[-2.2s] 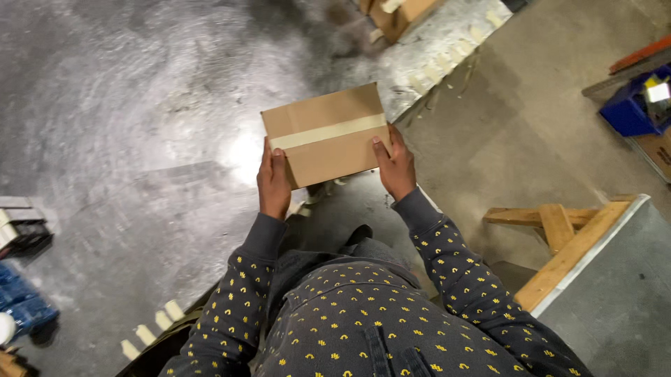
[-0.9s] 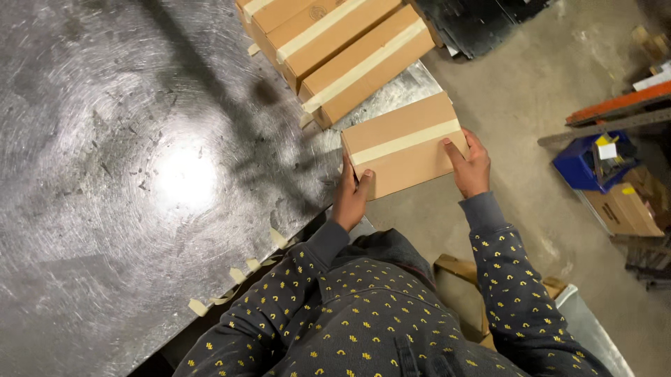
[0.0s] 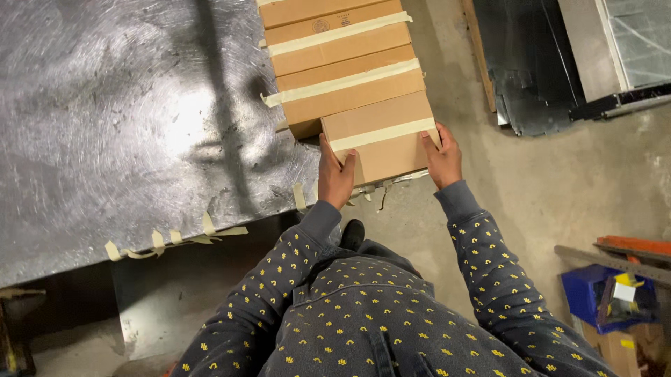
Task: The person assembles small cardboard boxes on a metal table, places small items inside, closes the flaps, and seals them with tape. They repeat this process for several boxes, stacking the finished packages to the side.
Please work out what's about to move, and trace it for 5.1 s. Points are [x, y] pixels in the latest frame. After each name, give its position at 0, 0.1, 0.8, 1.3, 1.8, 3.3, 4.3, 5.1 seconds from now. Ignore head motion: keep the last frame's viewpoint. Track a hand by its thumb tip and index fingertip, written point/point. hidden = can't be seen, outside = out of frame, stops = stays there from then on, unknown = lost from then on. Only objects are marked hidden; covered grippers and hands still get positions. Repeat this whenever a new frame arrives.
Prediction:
plain taped cardboard box: [381, 138] [381, 134] [376, 115] [377, 111] [388, 114] stops
left hand: [354, 152]/[321, 135] [356, 149]/[323, 132] [337, 122]/[319, 105] [336, 124]/[319, 110] [273, 177]/[252, 159] outside outside outside
right hand: [421, 129]/[427, 120] [423, 126]/[429, 117] [420, 104]/[423, 96] [417, 108]/[430, 93] [332, 166]/[337, 141] outside outside outside

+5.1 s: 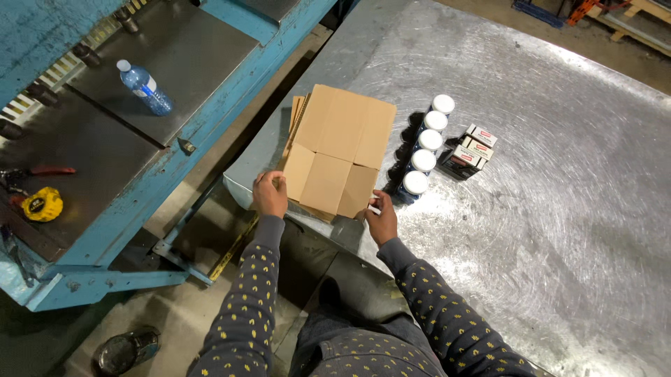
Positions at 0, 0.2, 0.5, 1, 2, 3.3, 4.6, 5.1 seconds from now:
cardboard box with printed logo: [338, 152] [341, 150] [347, 151] [457, 202] [564, 249] [602, 273] [582, 273] [584, 270]
left hand: [281, 179]/[281, 175] [282, 178]/[285, 174] [285, 178]/[287, 173] [559, 273]/[566, 249] [590, 238]/[594, 231] [604, 280]/[587, 237] [558, 254]/[570, 236] [557, 249]/[570, 232]
right hand: [365, 211]/[375, 191] [368, 204]/[369, 190] [398, 205]/[399, 184] [531, 258]/[533, 230] [581, 297]/[591, 288] outside/[661, 287] [450, 322]/[450, 315] [415, 305]/[418, 299]

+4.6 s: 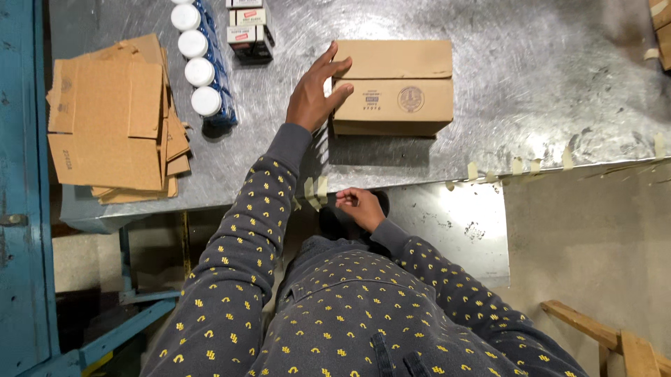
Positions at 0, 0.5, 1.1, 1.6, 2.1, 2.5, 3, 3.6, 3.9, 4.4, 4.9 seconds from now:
masking tape strip: [322, 190] [322, 190] [321, 198] [332, 205] [358, 193] [375, 95] [378, 70] [376, 71] [376, 71] [397, 74] [401, 74]
left hand: [350, 86]/[350, 60] [348, 82]/[347, 56] [346, 81]/[345, 54] [349, 82]/[347, 56] [354, 81]/[353, 54] [355, 86]/[355, 54] [361, 77]/[354, 62] [351, 73]/[342, 76] [349, 73]/[340, 75] [374, 85]/[379, 70] [396, 95]/[393, 70]
right hand: [338, 203]/[337, 197] [317, 205]/[325, 197] [323, 201]/[325, 199] [337, 206]/[337, 207] [363, 182]/[365, 186] [402, 94]/[405, 97] [398, 66]/[413, 74] [400, 72]/[411, 78] [400, 73]/[410, 80] [419, 73]/[443, 67] [394, 102]/[392, 75]

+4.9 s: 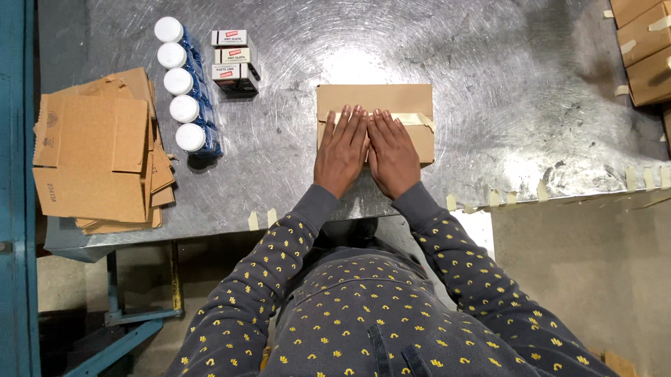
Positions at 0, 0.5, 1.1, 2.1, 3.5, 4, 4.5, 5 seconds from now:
cardboard box with printed logo: [374, 124] [373, 122] [373, 120] [375, 126] [366, 129] [366, 132] [360, 128] [360, 128]
blue jar with white lid: [197, 140] [197, 140] [197, 140] [197, 140] [197, 140] [197, 140] [197, 143] [250, 126]
left hand: [372, 138]/[369, 114] [373, 148]/[370, 119] [358, 141]/[336, 107] [323, 127]/[312, 112] [313, 172]/[309, 166] [235, 155]/[221, 141] [211, 146]/[179, 134] [257, 142]/[223, 108]
right hand: [370, 144]/[368, 119] [384, 141]/[402, 111] [388, 140]/[414, 110] [415, 125]/[442, 100] [410, 170]/[419, 149] [420, 176]/[429, 161] [431, 148]/[445, 137] [410, 144]/[421, 128]

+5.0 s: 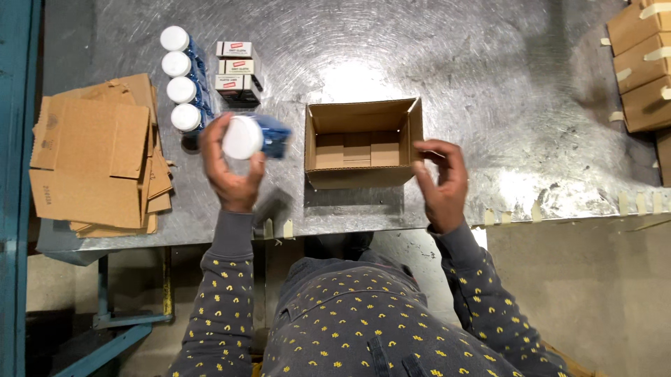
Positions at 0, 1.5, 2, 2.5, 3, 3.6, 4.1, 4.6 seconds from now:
blue jar with white lid: [255, 137] [351, 160] [357, 162] [357, 162] hidden hidden hidden hidden
left hand: [261, 153]/[228, 118] [337, 171]/[330, 158] [342, 174]/[325, 132] [358, 184]/[355, 147] [323, 161]/[304, 104] [324, 159]/[335, 142] [325, 160]/[334, 136] [321, 159]/[332, 136]
right hand: [413, 162]/[424, 146] [356, 167]/[366, 137] [400, 142]/[402, 115] [374, 140]/[373, 116] [391, 157]/[413, 117] [374, 169]/[376, 161] [304, 252]/[313, 234] [292, 244]/[295, 238]

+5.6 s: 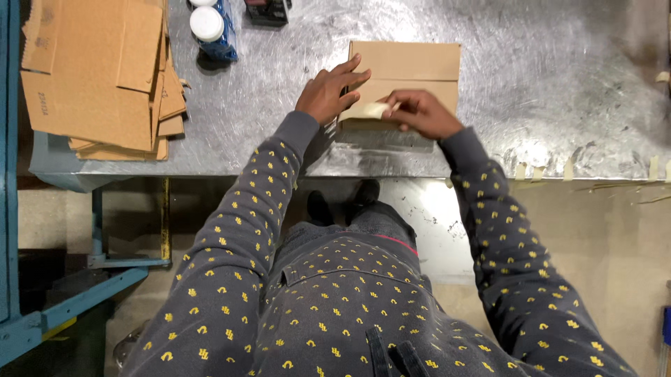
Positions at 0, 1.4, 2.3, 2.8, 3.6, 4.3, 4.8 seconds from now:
cardboard box with printed logo: [403, 82] [397, 89] [397, 89] [398, 87] [398, 89] [405, 88] [414, 92]
masking tape strip: [377, 110] [399, 81] [406, 83] [408, 82] [399, 86] [418, 85] [418, 85]
left hand: [357, 93]/[368, 70] [369, 81]/[357, 87] [363, 83]/[343, 77] [360, 79]/[342, 75] [352, 73]/[330, 52] [343, 85]/[344, 84] [367, 91]/[359, 83]
right hand: [385, 115]/[386, 119] [419, 83]/[426, 92] [433, 87]/[453, 88] [450, 86]/[479, 74] [449, 78]/[479, 59] [463, 98]/[453, 98] [456, 118]/[456, 113]

